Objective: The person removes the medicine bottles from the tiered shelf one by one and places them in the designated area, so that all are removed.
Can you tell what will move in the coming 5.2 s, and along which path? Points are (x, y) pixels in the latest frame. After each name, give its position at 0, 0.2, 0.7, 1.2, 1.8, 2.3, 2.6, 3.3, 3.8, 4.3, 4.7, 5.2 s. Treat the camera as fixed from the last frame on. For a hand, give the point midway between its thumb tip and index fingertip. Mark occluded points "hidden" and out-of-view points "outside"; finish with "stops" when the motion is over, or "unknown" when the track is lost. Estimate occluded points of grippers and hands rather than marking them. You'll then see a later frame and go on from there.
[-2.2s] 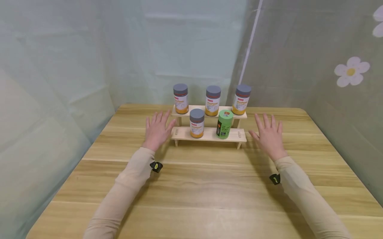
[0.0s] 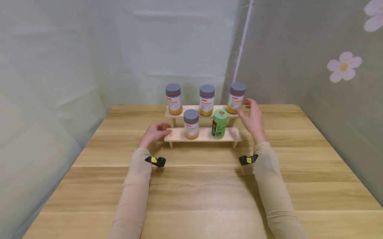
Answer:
medicine bottle with gray cap and white-orange label: (236, 98) (236, 98) (236, 98) (236, 99) (237, 99) (245, 97) (250, 97) (262, 99) (257, 106) (256, 109) (254, 112) (253, 114)
right hand: (236, 104) (235, 102) (231, 100) (230, 100) (232, 100) (240, 98) (245, 97) (256, 100) (253, 106) (251, 110) (250, 112) (248, 115)

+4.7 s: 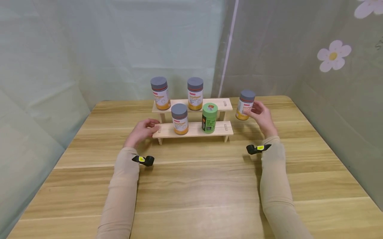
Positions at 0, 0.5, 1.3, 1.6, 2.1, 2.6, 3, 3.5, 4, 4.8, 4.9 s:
medicine bottle with gray cap and white-orange label: (245, 106) (243, 108) (241, 114) stops
right hand: (240, 105) (239, 109) (237, 113) (238, 113) (243, 108) (243, 103) (241, 96) (232, 95) (223, 96) (213, 96) (212, 96)

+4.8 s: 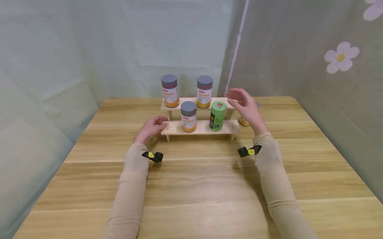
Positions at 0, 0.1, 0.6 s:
right hand: (222, 94) (221, 95) (214, 95)

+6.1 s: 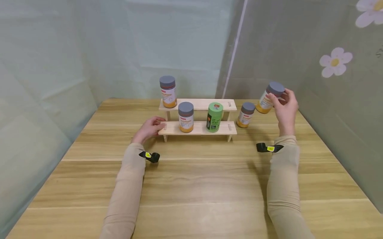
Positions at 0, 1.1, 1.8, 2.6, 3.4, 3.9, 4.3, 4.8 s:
medicine bottle with gray cap and white-orange label: (270, 98) (270, 104) (269, 110) (263, 115) stops
right hand: (269, 90) (270, 97) (268, 104) (261, 108) (263, 110) (264, 109) (264, 109) (267, 106)

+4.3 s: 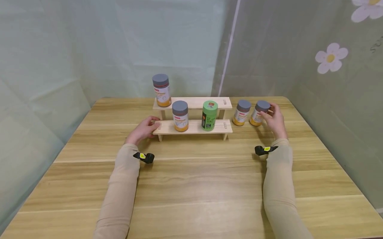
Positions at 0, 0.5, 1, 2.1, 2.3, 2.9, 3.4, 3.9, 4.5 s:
right hand: (260, 107) (263, 104) (263, 101) (246, 96) (241, 96) (236, 95) (224, 94) (215, 95) (202, 91)

